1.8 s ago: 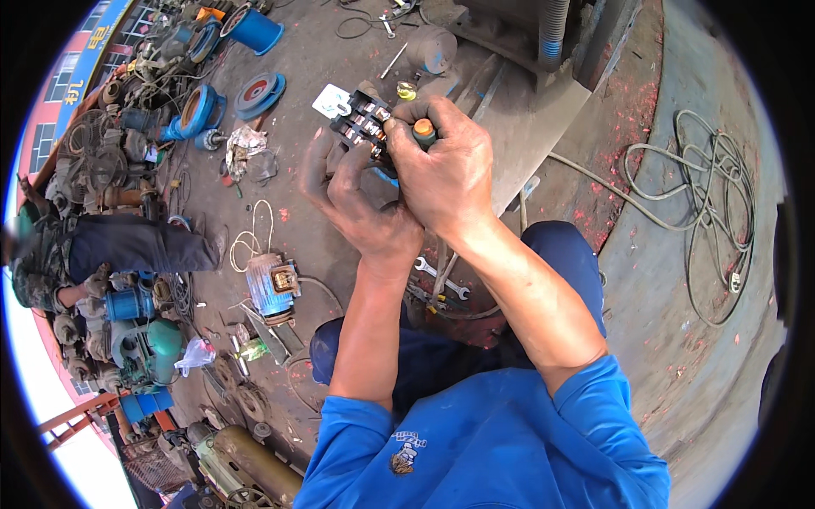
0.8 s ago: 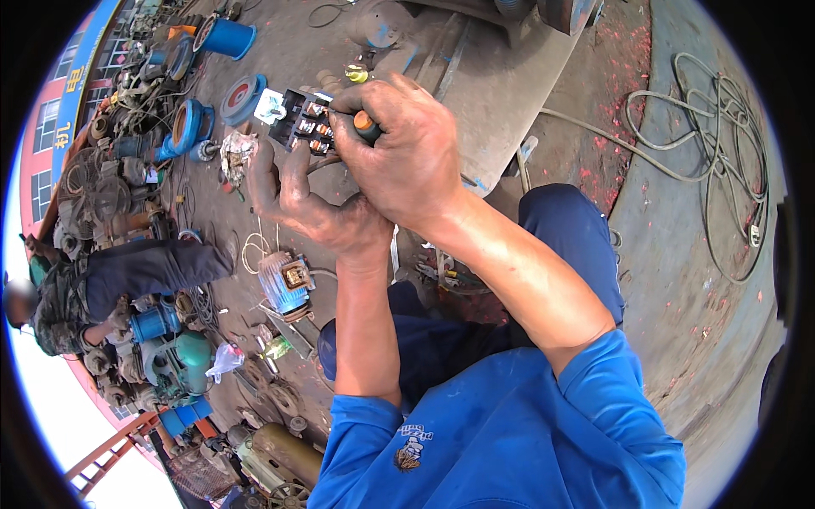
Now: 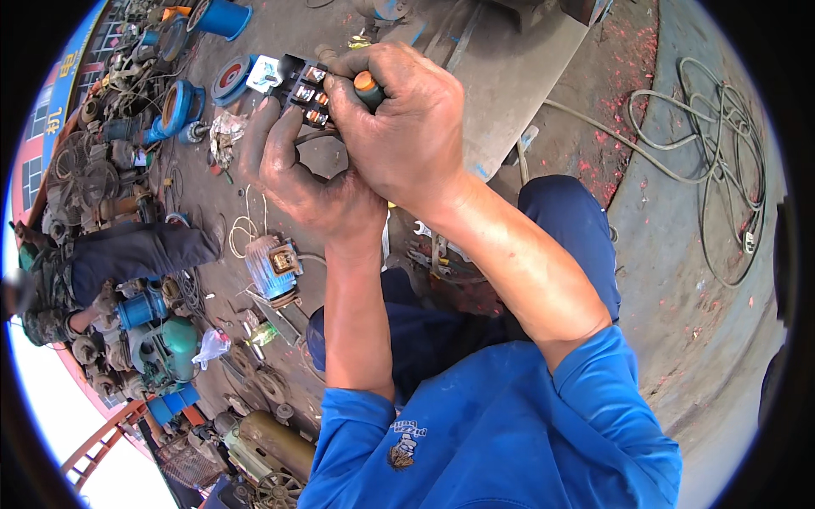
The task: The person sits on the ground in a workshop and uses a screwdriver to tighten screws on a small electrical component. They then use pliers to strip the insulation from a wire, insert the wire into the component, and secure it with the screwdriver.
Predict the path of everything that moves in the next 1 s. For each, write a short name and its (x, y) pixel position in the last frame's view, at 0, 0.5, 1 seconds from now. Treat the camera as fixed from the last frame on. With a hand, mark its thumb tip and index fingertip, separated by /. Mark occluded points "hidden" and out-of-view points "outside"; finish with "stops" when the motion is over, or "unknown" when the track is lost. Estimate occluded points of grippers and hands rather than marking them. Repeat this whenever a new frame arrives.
green and orange screwdriver: (368, 88) (380, 98) (441, 125)
black electrical switch block: (303, 89) (308, 93) (323, 95)
left hand: (370, 114)/(293, 111) (361, 116)/(291, 114) (373, 155)/(343, 139)
right hand: (336, 82)/(340, 73) (348, 92)/(354, 79) (392, 133)/(398, 118)

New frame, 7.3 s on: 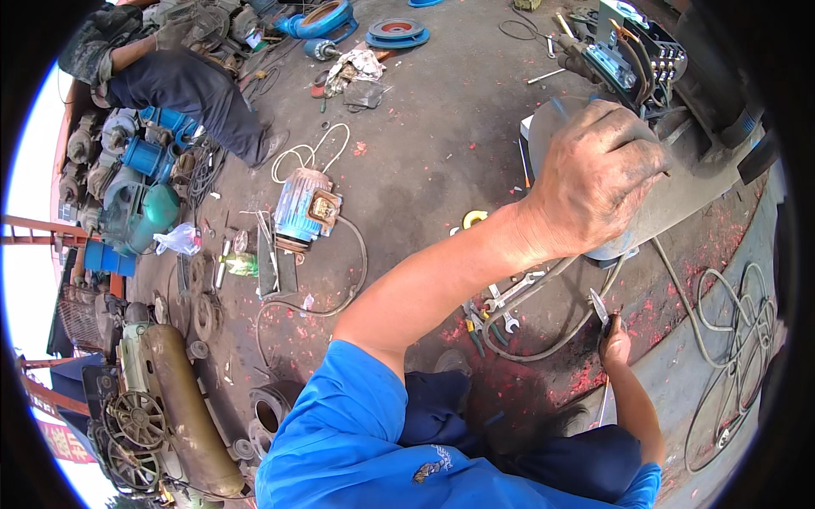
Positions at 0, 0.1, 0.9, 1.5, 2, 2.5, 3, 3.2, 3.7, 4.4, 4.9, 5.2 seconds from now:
metal scissors: (602, 316) (604, 314) (606, 330) (535, 383) (635, 363) (667, 222) (660, 213) (656, 215) (660, 302) (629, 406) stops
grey electrical cable: (550, 274) (550, 272) (524, 279) (519, 283) (594, 264) (617, 252) (623, 252) (623, 253) (628, 245) (631, 228) (615, 246) (626, 232)
left hand: (651, 177)/(661, 166) (654, 180)/(664, 168) (672, 182)/(677, 166) (670, 168)/(674, 162) (681, 185)/(687, 170) (672, 178)/(677, 162) (665, 185)/(673, 177) (663, 185)/(672, 177) (663, 181)/(670, 165) (666, 159)/(671, 147) (675, 165)/(675, 147) (675, 160)/(673, 145)
right hand: (607, 333)/(614, 316) (608, 333)/(615, 315) (609, 348)/(615, 332) (519, 385)/(526, 364) (615, 370)/(639, 343) (631, 243)/(670, 217) (628, 238)/(660, 212) (626, 239)/(653, 218) (644, 317)/(663, 304) (692, 204)/(701, 178) (691, 151)/(682, 179) (687, 180)/(704, 155)

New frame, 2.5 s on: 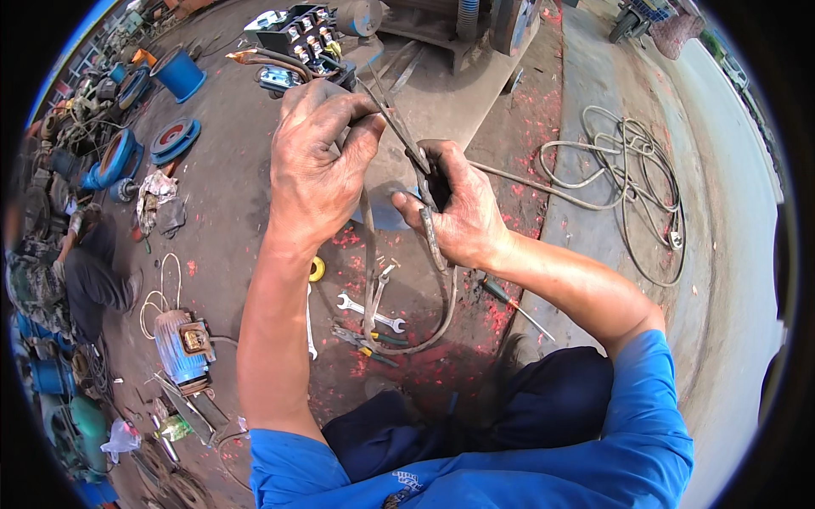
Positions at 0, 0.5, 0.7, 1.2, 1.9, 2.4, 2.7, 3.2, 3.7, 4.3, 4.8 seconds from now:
metal scissors: (415, 159) (405, 158) (403, 162) (496, 214) (555, 300) stops
grey electrical cable: (369, 229) (374, 224) (378, 224) (371, 216) (359, 203) (360, 227) (357, 209) (364, 218) (371, 190) (380, 192) (381, 191)
left hand: (377, 126)/(376, 108) (375, 137)/(379, 123) (377, 138)/(380, 123) (368, 136)/(363, 119) (353, 118)/(351, 104) (371, 113)/(358, 100) (364, 110)/(355, 99) (365, 106)/(357, 92) (344, 83)/(339, 59) (338, 97)/(341, 74) (333, 95)/(332, 74)
right hand: (396, 204)/(419, 152) (391, 202)/(410, 155) (389, 204)/(407, 165) (493, 235)/(504, 212) (409, 129)/(391, 102) (379, 86)/(390, 117) (385, 115)/(383, 80) (366, 69)/(388, 67) (351, 54)/(353, 54) (339, 57)/(348, 58) (340, 55)/(341, 56)

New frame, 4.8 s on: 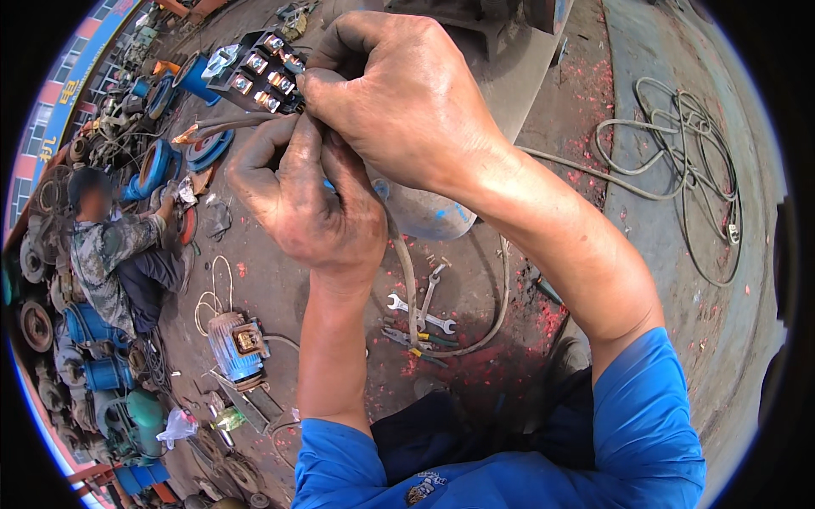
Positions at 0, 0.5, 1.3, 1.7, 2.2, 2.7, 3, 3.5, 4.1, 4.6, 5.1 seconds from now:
grey electrical cable: (402, 252) (397, 239) (438, 239) (444, 239) (447, 244) (456, 230) (452, 228) (451, 230) (411, 276) (393, 285) (393, 281)
black electrical switch block: (260, 74) (260, 74) (259, 77) (254, 81) (246, 83) (238, 83) (241, 79) (240, 80) (262, 77) stops
left hand: (328, 132)/(319, 108) (321, 135)/(308, 111) (266, 69)/(260, 42) (257, 76)/(256, 50) (262, 73)/(254, 47) (249, 81)/(243, 58) (249, 80)/(243, 57) (249, 86)/(245, 53) (369, 170)/(370, 132) (384, 168)/(385, 151) (387, 163)/(384, 146)
right hand: (321, 84)/(327, 78) (312, 88)/(320, 84) (294, 91)/(322, 84) (298, 102)/(321, 79) (293, 94)/(315, 70) (290, 93)/(311, 67) (283, 103)/(306, 73) (280, 92)/(309, 66) (387, 160)/(383, 147) (419, 168)/(420, 151) (430, 149)/(424, 128)

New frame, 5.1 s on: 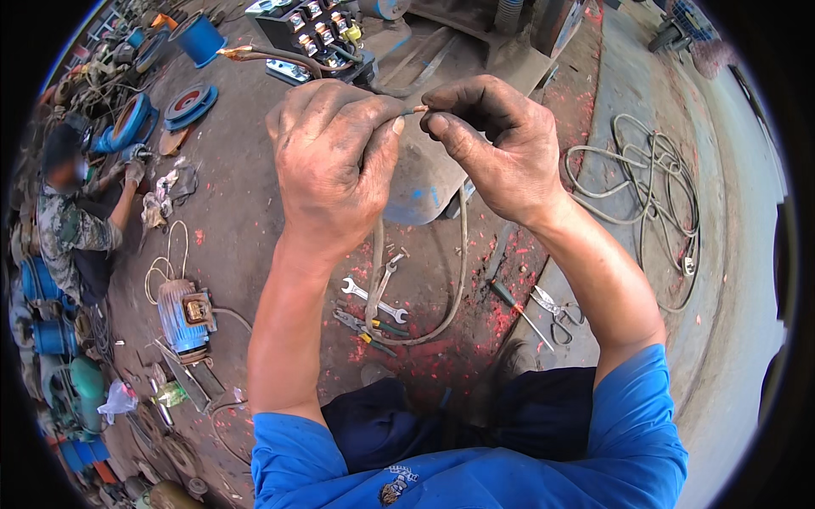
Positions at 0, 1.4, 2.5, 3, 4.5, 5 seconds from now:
grey electrical cable: (378, 235) (383, 221) (386, 236) (377, 214) hidden (386, 187)
left hand: (393, 128)/(396, 112) (375, 134)/(371, 114) (361, 158)/(363, 146) (351, 173)/(346, 162) unknown
right hand: (433, 123)/(430, 105) (396, 126)/(387, 117) (375, 155)/(372, 144) (392, 171)/(390, 152) (456, 186)/(455, 169) (564, 340)/(567, 318)

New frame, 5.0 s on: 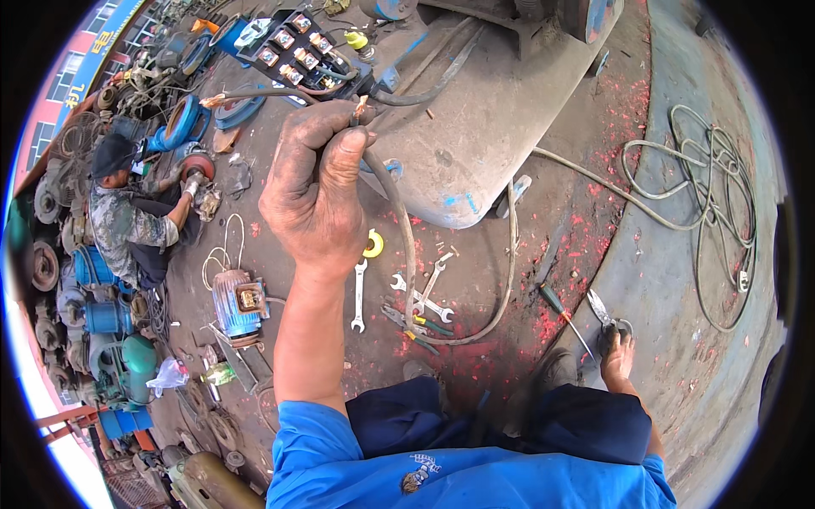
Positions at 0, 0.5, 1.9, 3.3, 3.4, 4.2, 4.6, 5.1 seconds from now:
metal scissors: (606, 321) (594, 285) (460, 196) (584, 340) (584, 340) (584, 340) (584, 340) hidden
grey electrical cable: (397, 206) (398, 221) (405, 225) (388, 244) (383, 246) (388, 247) (384, 244) (406, 235)
left hand: (362, 131)/(355, 118) (387, 149)/(385, 132) (386, 158)/(389, 145) (395, 151)/(393, 134) (395, 151)/(392, 137) (392, 138)/(389, 124) (383, 119)/(376, 101) (368, 98)/(359, 70)
right hand: (612, 353)/(618, 330) (585, 307)/(597, 278) (463, 229)/(471, 185) (411, 139)/(434, 152) (413, 118)/(424, 160) (421, 136)/(433, 110) (395, 83)/(439, 84) (362, 61)/(359, 55)

